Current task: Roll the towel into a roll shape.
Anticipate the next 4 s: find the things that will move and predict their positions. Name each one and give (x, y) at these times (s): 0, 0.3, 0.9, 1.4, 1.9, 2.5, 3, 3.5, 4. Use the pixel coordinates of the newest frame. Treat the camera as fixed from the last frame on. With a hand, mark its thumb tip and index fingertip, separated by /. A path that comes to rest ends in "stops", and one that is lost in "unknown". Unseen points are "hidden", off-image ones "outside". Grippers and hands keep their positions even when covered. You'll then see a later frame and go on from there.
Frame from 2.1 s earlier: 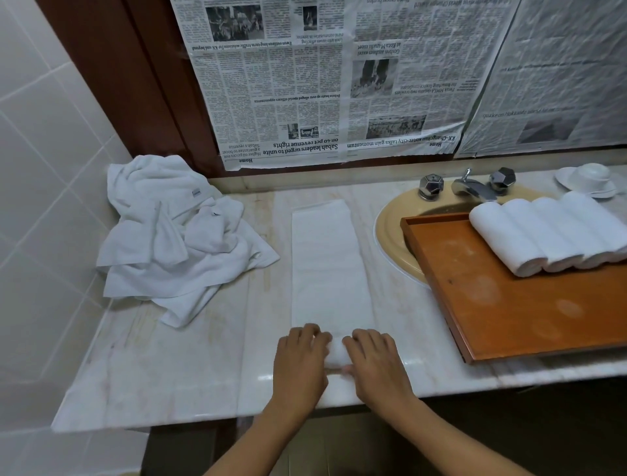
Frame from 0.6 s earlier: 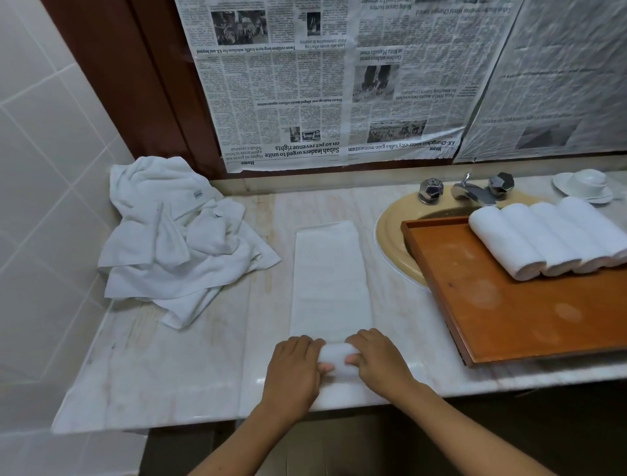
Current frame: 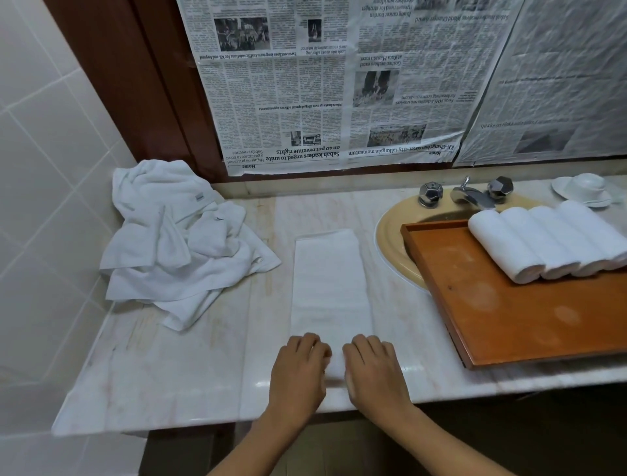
white hand towel: (332, 312) (332, 310) (335, 323) (333, 321) (334, 318) (339, 330) (342, 329) (342, 343) (341, 343)
left hand: (322, 369)/(324, 362) (332, 381)/(324, 352) (327, 352)/(330, 339) (330, 393)/(322, 351) (334, 349)/(325, 329) (328, 353)/(326, 346) (321, 380)/(326, 344) (336, 362)/(335, 346) (328, 363)/(329, 353)
right hand: (351, 378)/(347, 366) (349, 384)/(346, 354) (339, 359)/(341, 345) (339, 372)/(342, 347) (332, 372)/(351, 350) (336, 348)/(347, 330) (342, 395)/(354, 347) (347, 360)/(351, 343) (352, 362)/(360, 353)

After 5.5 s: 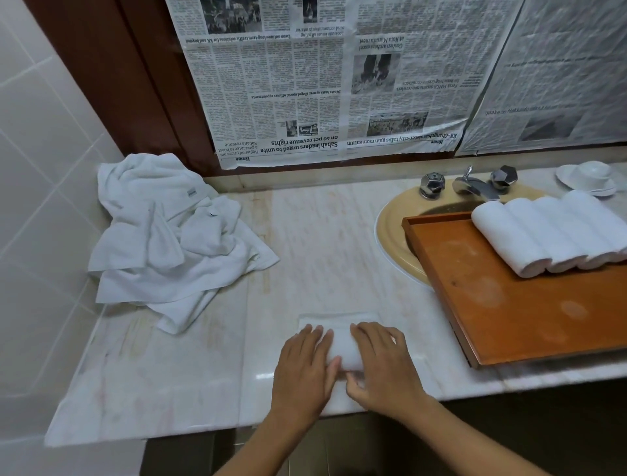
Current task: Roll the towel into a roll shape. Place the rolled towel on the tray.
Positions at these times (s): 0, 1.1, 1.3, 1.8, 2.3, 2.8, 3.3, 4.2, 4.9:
white hand towel: (341, 345) (348, 330) (370, 309) (482, 238) (479, 234) (478, 232) (472, 233) stops
white hand towel: (171, 242) (171, 242) (171, 242) (171, 242) (171, 242) (171, 242) (171, 242) (176, 252) (225, 261)
left hand: (336, 357)/(327, 339) (338, 308)/(337, 318) (344, 269)/(353, 275) (360, 270)/(350, 257) (361, 273)/(350, 260) (359, 277)/(352, 261) (332, 316)/(335, 296) (122, 251)/(116, 249) (204, 176)/(216, 191)
right hand: (346, 373)/(353, 334) (337, 348)/(362, 328) (359, 325)/(382, 309) (463, 233)/(493, 229) (477, 251)/(479, 229) (472, 255)/(475, 230) (356, 289)/(354, 269) (319, 273)/(321, 265) (230, 267)/(218, 228)

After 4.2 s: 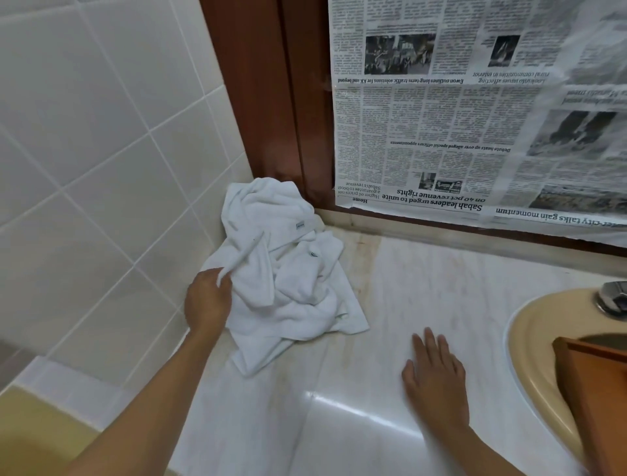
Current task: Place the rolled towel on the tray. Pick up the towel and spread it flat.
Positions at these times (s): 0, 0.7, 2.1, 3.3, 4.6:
white hand towel: (269, 280) (312, 329) (395, 358) (405, 350) (406, 360)
left hand: (224, 276)/(220, 272) (314, 277)/(322, 287) (379, 264)/(383, 260) (368, 319)/(368, 318) (345, 346)/(340, 342)
right hand: (412, 368)/(416, 352) (313, 356)/(313, 301) (498, 325)/(498, 319) (539, 369)/(518, 356) (457, 395)/(474, 406)

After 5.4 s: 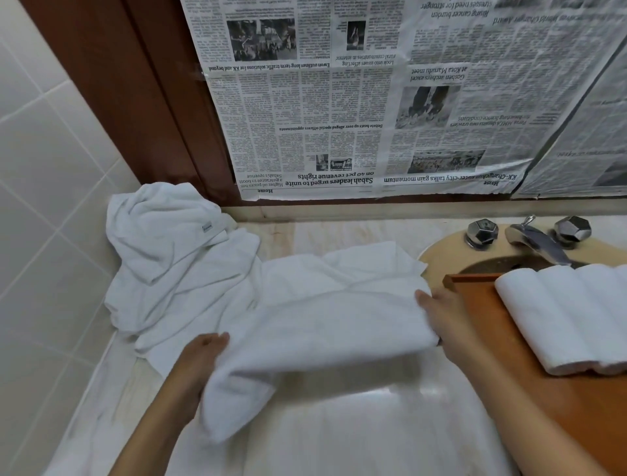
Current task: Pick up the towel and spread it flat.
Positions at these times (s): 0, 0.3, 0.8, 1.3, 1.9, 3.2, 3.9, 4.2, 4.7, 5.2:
white hand towel: (323, 322) (327, 343) (338, 371) (339, 389) (344, 389) (344, 382) (349, 396) (353, 391) (357, 411) (359, 403)
left hand: (226, 332)/(227, 336) (245, 381)/(233, 388) (255, 401)/(253, 415) (266, 370)/(262, 380) (270, 365)/(264, 374) (267, 361)/(263, 368) (263, 372)/(246, 358) (282, 350)/(275, 351) (267, 438)/(252, 434) (299, 324)/(284, 323)
right hand: (417, 291)/(414, 297) (391, 364)/(405, 377) (432, 376)/(417, 381) (422, 382)/(435, 392) (408, 373)/(421, 385) (412, 360)/(424, 370) (438, 375)/(457, 386) (421, 356)/(429, 371) (445, 422)/(452, 429) (414, 341)/(420, 348)

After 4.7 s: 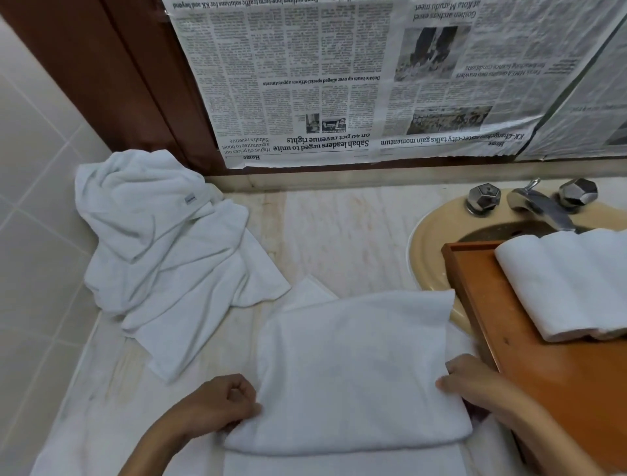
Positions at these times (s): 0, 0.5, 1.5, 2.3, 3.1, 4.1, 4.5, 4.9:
white hand towel: (353, 383) (355, 374) (332, 299) (323, 294) (328, 298) (333, 313) (329, 342) (328, 355)
left hand: (262, 413)/(248, 409) (292, 298)/(277, 298) (296, 299)/(286, 283) (277, 268)/(269, 250) (284, 277)/(284, 263) (294, 334)/(282, 307) (291, 371)/(283, 338) (283, 406)/(276, 367)
right hand: (440, 389)/(447, 396) (411, 312)/(417, 318) (369, 293)/(385, 265) (349, 265)/(355, 247) (343, 271)/(354, 252) (359, 325)/(372, 303) (369, 360)/(383, 330) (366, 391)/(380, 357)

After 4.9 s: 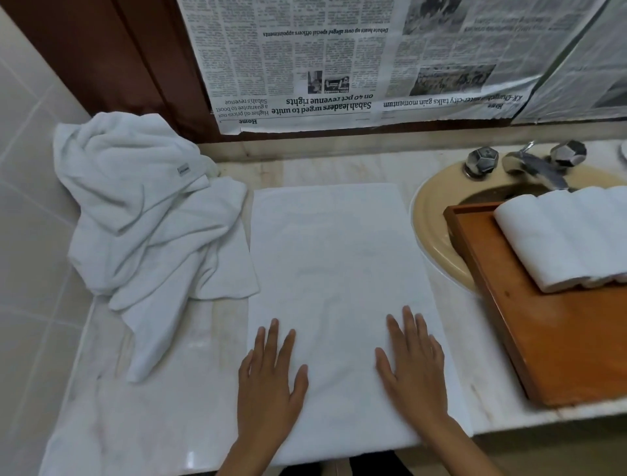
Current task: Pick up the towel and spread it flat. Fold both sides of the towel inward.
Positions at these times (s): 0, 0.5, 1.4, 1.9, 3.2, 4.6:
white hand towel: (341, 319) (347, 308) (347, 306) (344, 304) (330, 306) (328, 276)
left hand: (301, 369)/(290, 333) (333, 343)/(317, 315) (444, 309)/(416, 304) (453, 323)/(434, 323) (285, 337)/(288, 345) (279, 240)/(275, 253)
right hand: (381, 349)/(391, 318) (396, 318)/(394, 290) (405, 212)/(403, 210) (401, 203)/(400, 198) (301, 247)/(293, 236) (310, 209)/(307, 197)

